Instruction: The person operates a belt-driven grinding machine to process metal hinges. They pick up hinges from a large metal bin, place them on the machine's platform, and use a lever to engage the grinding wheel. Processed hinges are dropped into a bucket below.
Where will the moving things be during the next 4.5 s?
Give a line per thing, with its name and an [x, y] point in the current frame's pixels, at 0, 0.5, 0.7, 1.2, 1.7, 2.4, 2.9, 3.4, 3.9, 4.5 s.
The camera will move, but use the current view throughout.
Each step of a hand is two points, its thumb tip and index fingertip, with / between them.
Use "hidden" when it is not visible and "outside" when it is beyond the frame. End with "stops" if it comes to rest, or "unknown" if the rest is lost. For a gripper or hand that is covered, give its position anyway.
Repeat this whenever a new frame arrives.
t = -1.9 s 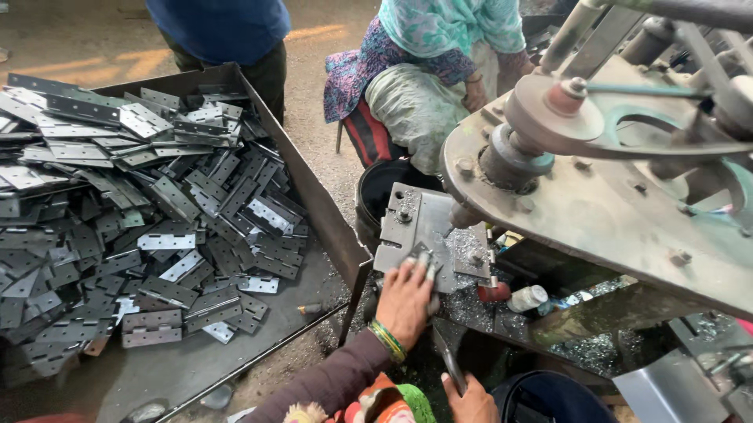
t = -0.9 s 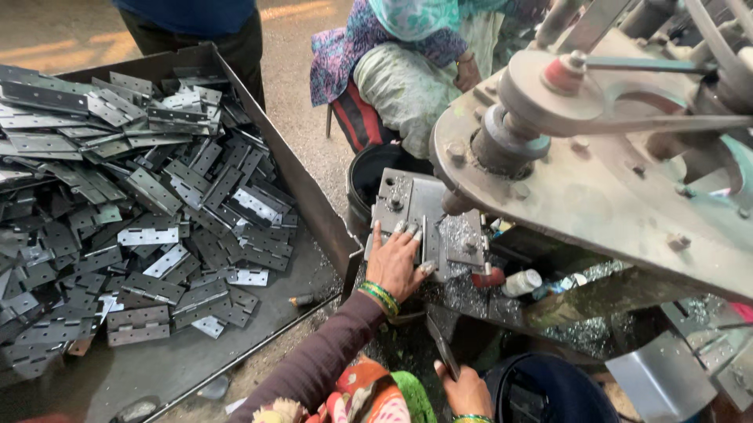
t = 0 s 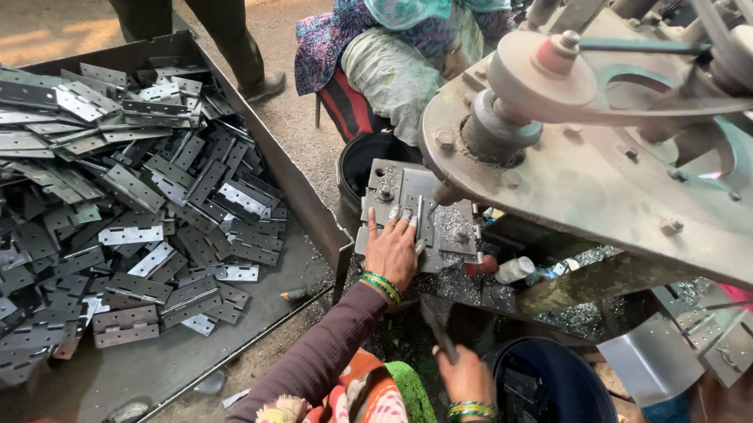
steel hinge: [418, 221] [417, 211] [419, 208] [419, 195] [417, 203] [430, 241] [414, 236] [417, 230] [416, 231] [417, 221]
left hand: [416, 244]/[411, 222] [407, 234]/[410, 214] [409, 228]/[411, 209] [411, 219]/[413, 208] [420, 240]/[408, 207] [429, 254]/[422, 236] [418, 262]/[411, 230] [420, 254]/[411, 226] [412, 259]/[409, 229] [405, 246]/[409, 224]
right hand: [436, 352]/[448, 359] [440, 349]/[454, 365] [431, 351]/[442, 360] [436, 353]/[445, 369] [437, 352]/[450, 367] [440, 348]/[454, 365] [435, 341]/[458, 342] [432, 342]/[447, 355] [426, 344]/[443, 364] [425, 346]/[435, 353]

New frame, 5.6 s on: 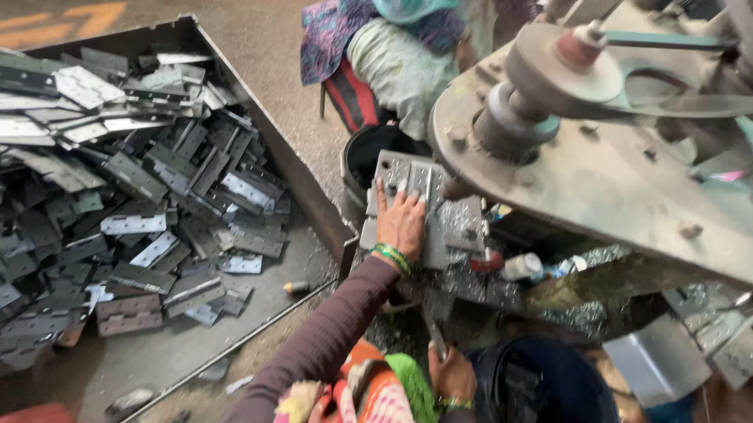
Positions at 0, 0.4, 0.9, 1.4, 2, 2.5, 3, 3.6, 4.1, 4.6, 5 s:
metal lever handle: [438, 341] [452, 336] [459, 330] [464, 325] [453, 333] [446, 331] [438, 337] [439, 337] [440, 339] [437, 341] [445, 340]
steel hinge: [426, 190] [431, 165] hidden hidden hidden hidden hidden hidden hidden hidden hidden
steel hinge: hidden hidden hidden [269, 242] [353, 236] [422, 233] [420, 223] [423, 213] [423, 202] [425, 189] [425, 189]
left hand: [417, 220]/[420, 210] [432, 223]/[422, 198] [338, 286]/[350, 266] [292, 240]/[262, 231] [349, 259]/[347, 248] [422, 259]/[413, 228] [406, 239]/[413, 216] [416, 239]/[415, 220] [417, 226]/[415, 208] [419, 218]/[417, 202] [419, 219]/[418, 188]
right hand: [429, 343]/[440, 354] [443, 342]/[457, 353] unknown

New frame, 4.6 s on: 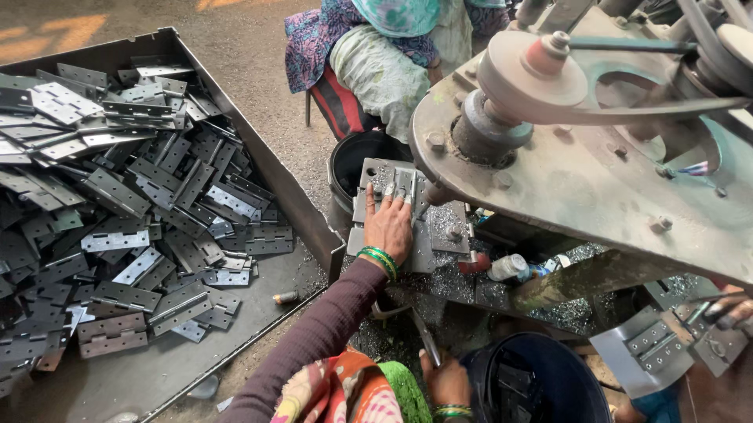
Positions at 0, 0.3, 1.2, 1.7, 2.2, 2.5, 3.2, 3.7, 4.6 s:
metal lever handle: [429, 345] [437, 344] [439, 334] [443, 329] [439, 337] [433, 343] [437, 346] [434, 348] [443, 345]
steel hinge: [412, 194] [411, 194] [426, 249] [402, 232] [405, 230] [407, 231] [410, 222] [411, 219] [411, 205]
left hand: [406, 223]/[404, 207] [407, 224]/[405, 193] [427, 259]/[420, 238] [404, 260]/[395, 221] [413, 252]/[399, 215] [410, 255]/[401, 224] [407, 244]/[404, 226] [402, 247]/[402, 221] [402, 225]/[402, 214]
right hand: [426, 349]/[440, 363] [429, 349]/[442, 362] [431, 338]/[447, 349] [435, 337]/[451, 346] [428, 346]/[445, 363] [428, 348]/[439, 363] [428, 350]/[440, 366] [430, 350]/[442, 358] [432, 350]/[448, 370]

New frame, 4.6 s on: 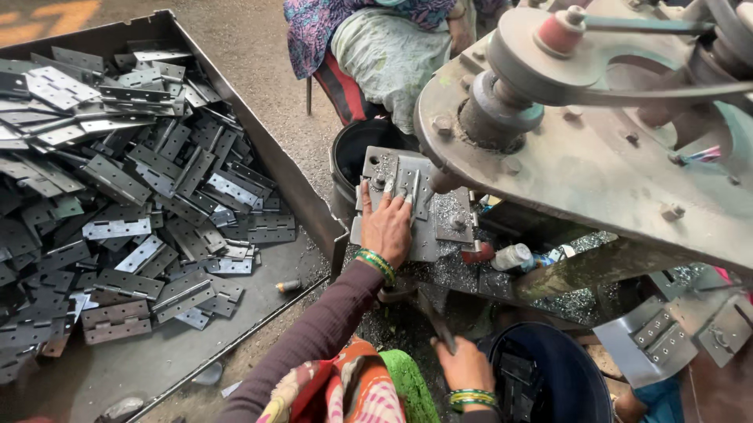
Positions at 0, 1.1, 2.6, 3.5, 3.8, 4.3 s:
metal lever handle: [445, 334] [456, 317] [441, 328] [431, 328] [445, 319] [440, 324]
steel hinge: [272, 228] [272, 228] [373, 256] [411, 223] [413, 223] [417, 210]
left hand: [405, 215]/[405, 203] [408, 253]/[410, 227] [344, 267]/[354, 253] [414, 240]/[405, 207] [399, 248]/[405, 218] [412, 239]/[406, 215]
right hand: [434, 339]/[450, 358] [436, 315]/[452, 327] [433, 334]/[448, 349] [429, 327]/[440, 338] [439, 321]/[450, 338] [431, 326]/[445, 337]

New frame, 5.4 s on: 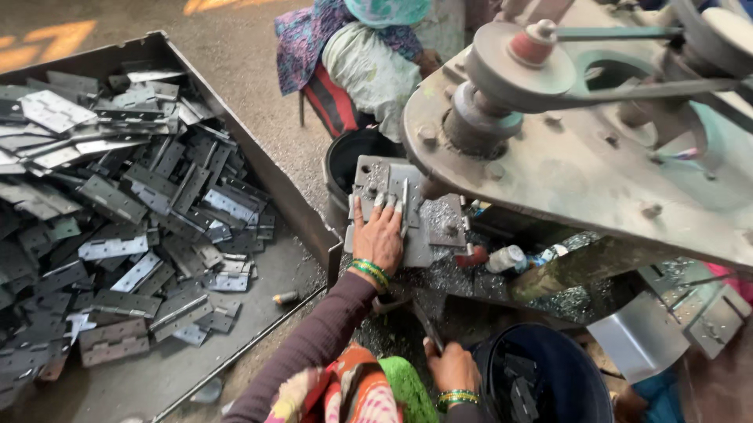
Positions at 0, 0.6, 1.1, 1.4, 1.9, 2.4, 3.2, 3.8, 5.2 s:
steel hinge: [404, 203] [408, 204] [408, 189] [405, 192] [418, 262] [398, 236] [409, 227] [406, 228] [406, 201]
left hand: [396, 228]/[396, 206] [399, 226]/[401, 203] [402, 212]/[400, 196] [399, 222]/[397, 192] [395, 264]/[407, 251] [433, 273]/[420, 251] [410, 258]/[403, 228] [398, 257]/[397, 233] [392, 222]/[399, 211]
right hand: [427, 340]/[441, 356] [425, 340]/[440, 360] [425, 342]/[435, 353] [428, 339]/[443, 349] [430, 331]/[445, 337] [431, 334]/[448, 342] [431, 341]/[445, 350] [427, 344]/[442, 357] [437, 343]/[452, 357]

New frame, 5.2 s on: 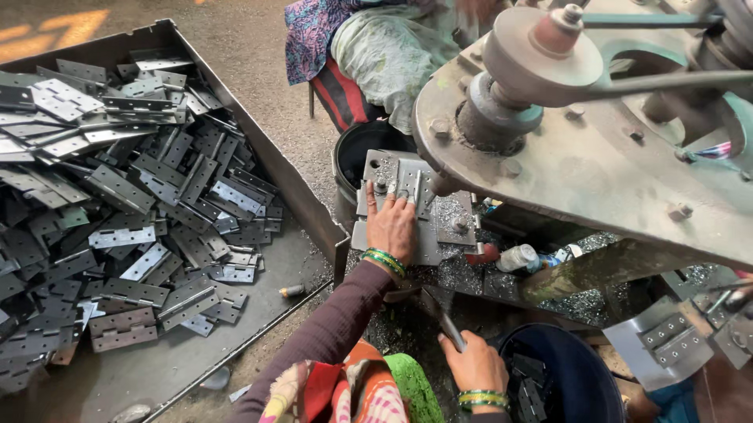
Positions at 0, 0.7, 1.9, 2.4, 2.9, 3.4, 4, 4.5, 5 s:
metal lever handle: [451, 331] [449, 336] [462, 334] [463, 329] [465, 323] [455, 331] [450, 323] stops
steel hinge: [415, 195] [419, 185] [419, 150] hidden hidden hidden hidden hidden hidden
steel hinge: [188, 303] [188, 303] [188, 303] [188, 303] [190, 308] [400, 235] [415, 223] stops
left hand: [400, 216]/[408, 206] [405, 212]/[409, 211] [432, 217]/[417, 184] [290, 296]/[291, 267] [217, 292]/[216, 278] [386, 257]/[405, 249] [425, 252]/[407, 220] [419, 254]/[408, 216] [413, 245]/[406, 217]

